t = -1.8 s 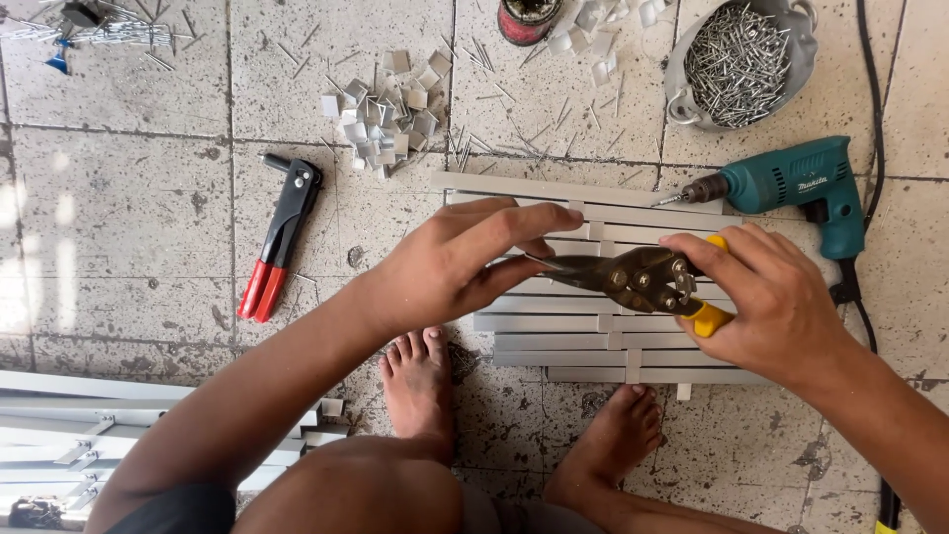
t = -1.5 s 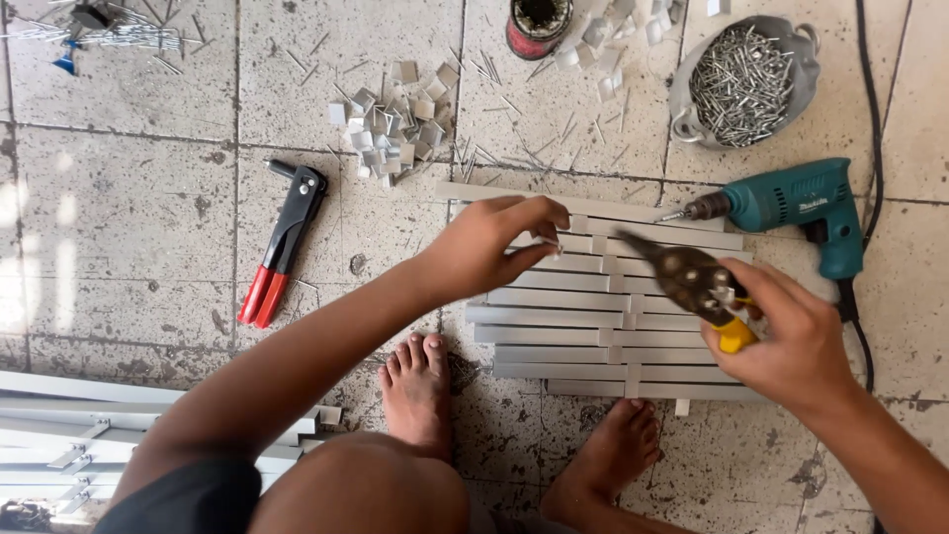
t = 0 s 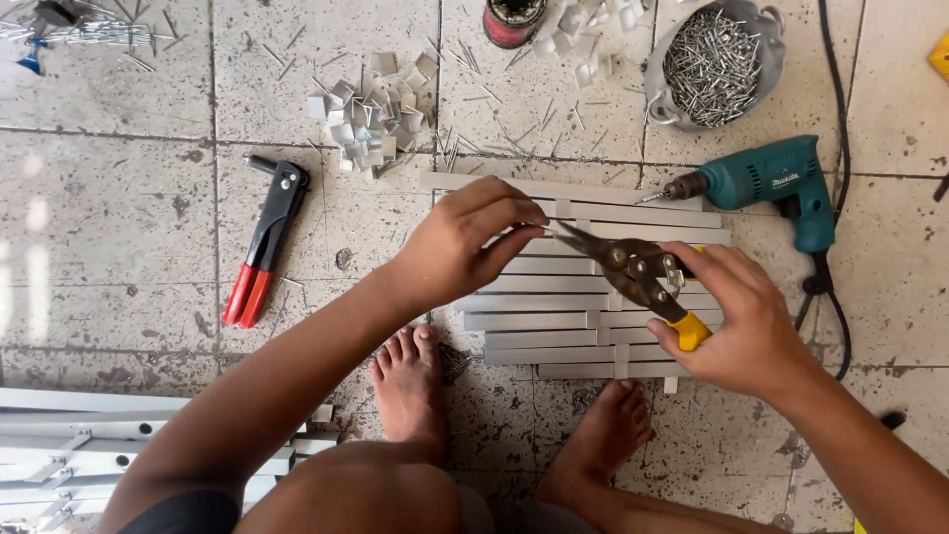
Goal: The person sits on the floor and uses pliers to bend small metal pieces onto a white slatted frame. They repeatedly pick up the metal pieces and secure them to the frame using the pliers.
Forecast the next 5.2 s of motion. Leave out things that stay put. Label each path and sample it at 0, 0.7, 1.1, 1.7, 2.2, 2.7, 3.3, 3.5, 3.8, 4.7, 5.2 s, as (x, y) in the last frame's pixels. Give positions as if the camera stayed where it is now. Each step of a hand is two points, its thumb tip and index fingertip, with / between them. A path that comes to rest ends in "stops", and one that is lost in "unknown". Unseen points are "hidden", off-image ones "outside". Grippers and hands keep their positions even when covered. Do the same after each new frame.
yellow-handled metal snips: (641, 271) (656, 287) (659, 274) (679, 281) (649, 297) (642, 265) (642, 272) (641, 266) (645, 255) (650, 246) (711, 261)
small aluminium angle bracket: (546, 228) (565, 255) (566, 246) hidden hidden hidden hidden hidden hidden hidden hidden
small aluminium angle bracket: hidden hidden hidden hidden (398, 111) (544, 221) (543, 241) (539, 237) (540, 224) (543, 206) (573, 153)
left hand: (540, 233)/(540, 224) (561, 255)/(561, 243) (557, 245)/(560, 237) (552, 91)/(553, 43) (424, 122)/(418, 119) (536, 224)/(533, 218) (539, 237)/(530, 233) (538, 232)/(528, 230) (529, 223)/(526, 217) (536, 205)/(534, 199) (575, 141)/(572, 144)
right hand: (656, 331)/(669, 247) (680, 324)/(684, 251) (678, 293)/(683, 238) (688, 329)/(695, 274) (664, 346)/(667, 288) (663, 320)/(667, 236) (662, 325)/(663, 239) (667, 309)/(661, 230) (676, 283)/(672, 230) (686, 281)/(675, 219) (718, 303)/(730, 244)

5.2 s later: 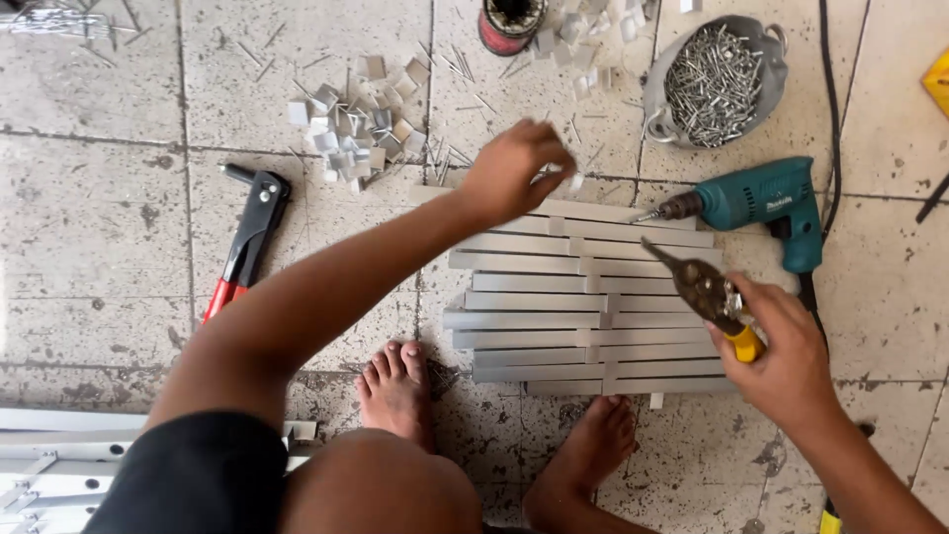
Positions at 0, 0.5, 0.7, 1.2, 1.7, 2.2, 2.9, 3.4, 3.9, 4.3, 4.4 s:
yellow-handled metal snips: (707, 292) (625, 370) (603, 394) (629, 366) (661, 322) (672, 329) (688, 294) (666, 314) (672, 285) (660, 300) (661, 305)
small aluminium angle bracket: hidden hidden hidden hidden (587, 316) (603, 376) (570, 266) hidden hidden hidden hidden
small aluminium angle bracket: (415, 71) (415, 71) (415, 71) (415, 71) (415, 71) (415, 71) (415, 71) (465, 119) (525, 176) (574, 274) (575, 278)
left hand: (575, 168)/(571, 170) (420, 88)/(407, 69) (398, 96)/(398, 80) (388, 100)/(392, 92) (582, 319)/(581, 305) (590, 368)/(595, 362) (564, 259)/(558, 251) (457, 65)/(443, 46) (517, 167)/(537, 165) (586, 290)/(594, 220) (585, 295)/(594, 230)
right hand: (712, 335)/(727, 276) (630, 424)/(633, 415) (611, 438)/(611, 420) (634, 411)/(636, 388) (678, 369)/(697, 297) (712, 344)/(713, 305) (696, 318)/(709, 276) (657, 359)/(673, 316) (657, 343)/(677, 285) (671, 364)/(693, 275) (674, 365)/(692, 279)

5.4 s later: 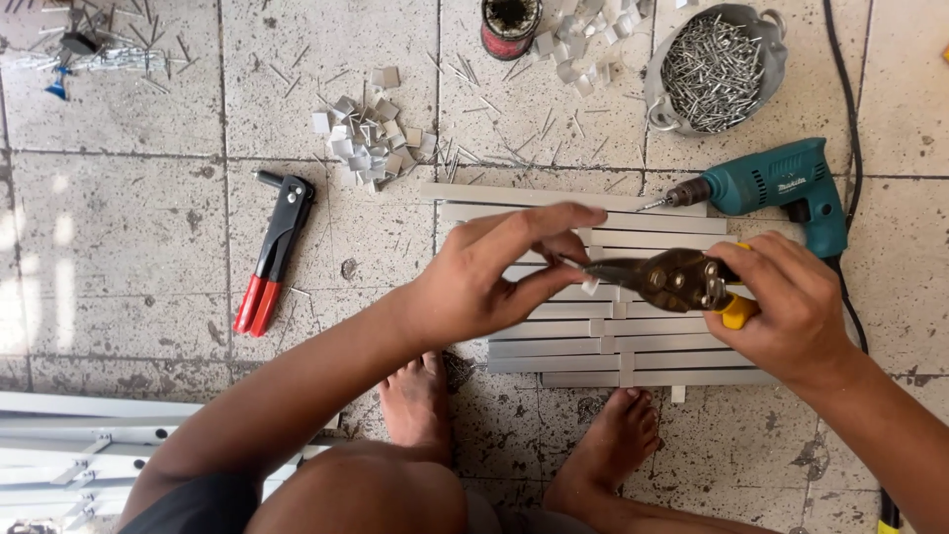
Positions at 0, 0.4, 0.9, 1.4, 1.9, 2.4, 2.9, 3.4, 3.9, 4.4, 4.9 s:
yellow-handled metal snips: (679, 280) (692, 279) (682, 285) (679, 260) (674, 297) (678, 300) (679, 279) (657, 301) (684, 277) (687, 289) (688, 281)
small aluminium angle bracket: (587, 279) (570, 117) (572, 87) stops
small aluminium angle bracket: (385, 77) (385, 77) (386, 76) (530, 178) (595, 289) (602, 305) (548, 158) hidden hidden hidden hidden
small aluminium angle bracket: hidden hidden hidden (392, 67) (392, 67) (392, 67) (392, 67) (391, 38) (555, 166) (650, 279) (668, 237)
left hand: (584, 279)/(590, 214) (565, 123)/(566, 112) (400, 83)/(401, 68) (525, 179)/(522, 174) (587, 280)/(583, 264) (584, 291)/(582, 273) (551, 149)/(550, 145) (393, 62)/(401, 33) (540, 159)/(543, 160) (611, 256)/(611, 241) (626, 242)/(628, 220)
right hand: (708, 278)/(716, 249) (694, 320)/(720, 260) (681, 331)/(710, 273) (664, 316)/(704, 239) (679, 323)/(697, 272) (675, 321)/(706, 263) (667, 328)/(691, 280) (651, 351)/(672, 302) (671, 331)/(717, 257) (682, 323)/(716, 265) (675, 304)/(716, 248)

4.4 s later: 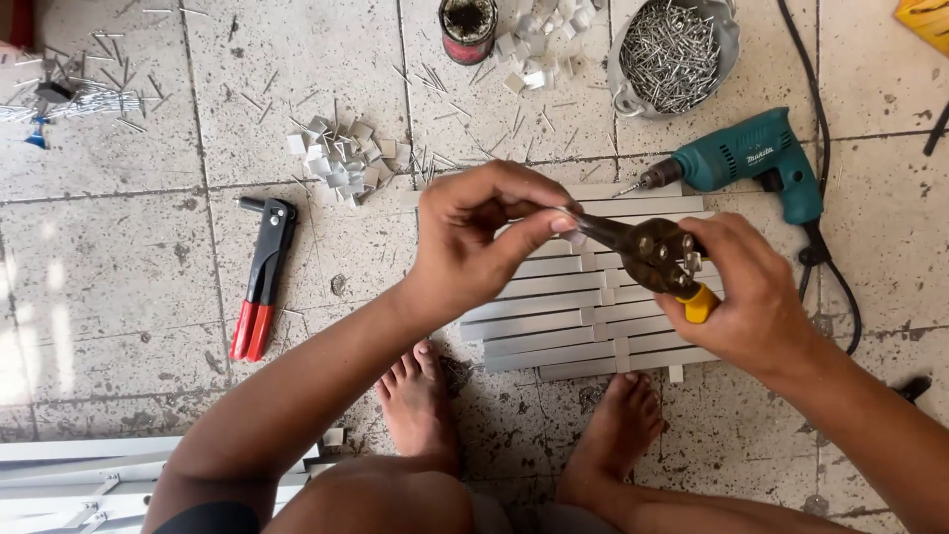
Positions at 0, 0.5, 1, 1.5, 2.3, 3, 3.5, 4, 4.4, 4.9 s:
yellow-handled metal snips: (660, 255) (659, 247) (683, 247) (713, 272) (734, 388) (597, 358) (620, 318) (624, 303) (616, 306) (603, 307)
small aluminium angle bracket: (571, 227) (589, 188) (518, 105) hidden hidden hidden hidden hidden hidden hidden
small aluminium angle bracket: hidden hidden hidden hidden hidden (307, 123) (398, 175) (450, 202) (467, 253) (467, 259)
left hand: (564, 224)/(563, 210) (576, 209)/(576, 188) (542, 121)/(546, 118) (548, 141)/(553, 139) (587, 77)/(586, 42) (316, 130)/(312, 127) (418, 176)/(430, 172) (474, 218)/(474, 177) (469, 249)/(492, 227) (460, 254)/(494, 250)
right hand: (660, 290)/(683, 227) (651, 272)/(680, 211) (676, 300)/(697, 276) (681, 314)/(696, 293) (703, 435)/(722, 400) (590, 409)/(584, 379) (614, 368)/(608, 344) (624, 350)/(614, 324) (622, 352)/(611, 321) (613, 351)/(603, 320)

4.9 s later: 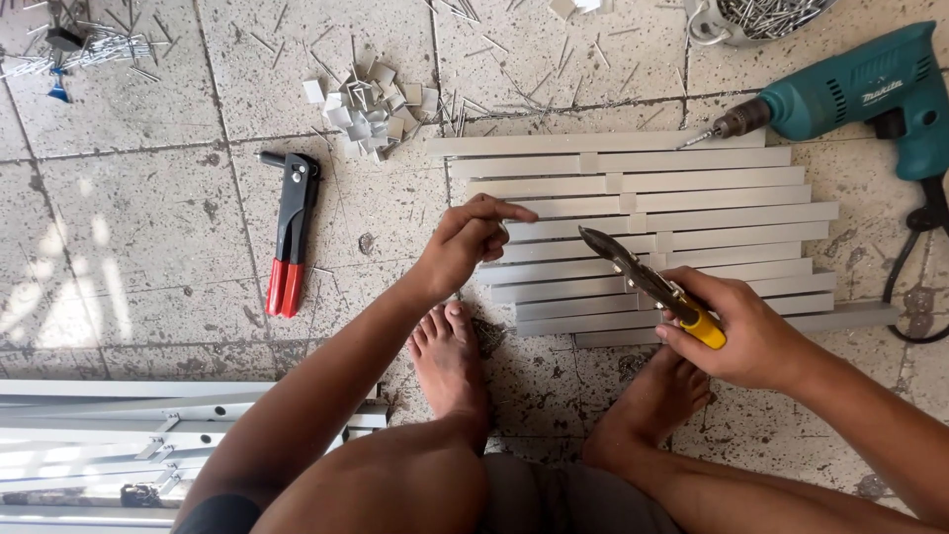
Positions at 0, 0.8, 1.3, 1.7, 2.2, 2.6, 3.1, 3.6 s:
yellow-handled metal snips: (652, 285) (635, 278) (647, 263) (657, 245) (690, 239) (661, 247) (657, 242) (666, 258)
small aluminium angle bracket: (500, 227) (525, 264) (526, 270) (536, 228) hidden hidden hidden hidden
small aluminium angle bracket: (313, 90) (313, 90) (313, 90) (313, 90) (313, 90) (312, 91) (484, 204) (525, 280)
left hand: (492, 222)/(530, 218) (532, 275)/(523, 236) (524, 276)/(518, 258) (537, 230)/(531, 220) (438, 48)/(407, 17) (314, 97)/(312, 89) (487, 201)/(490, 204) (527, 275)/(526, 266)
right hand: (660, 335)/(652, 300) (667, 315)/(650, 239) (678, 295)/(667, 225) (681, 274)/(681, 229) (674, 295)/(700, 262) (660, 301)/(667, 252) (662, 296)/(672, 223) (692, 314)/(675, 211)

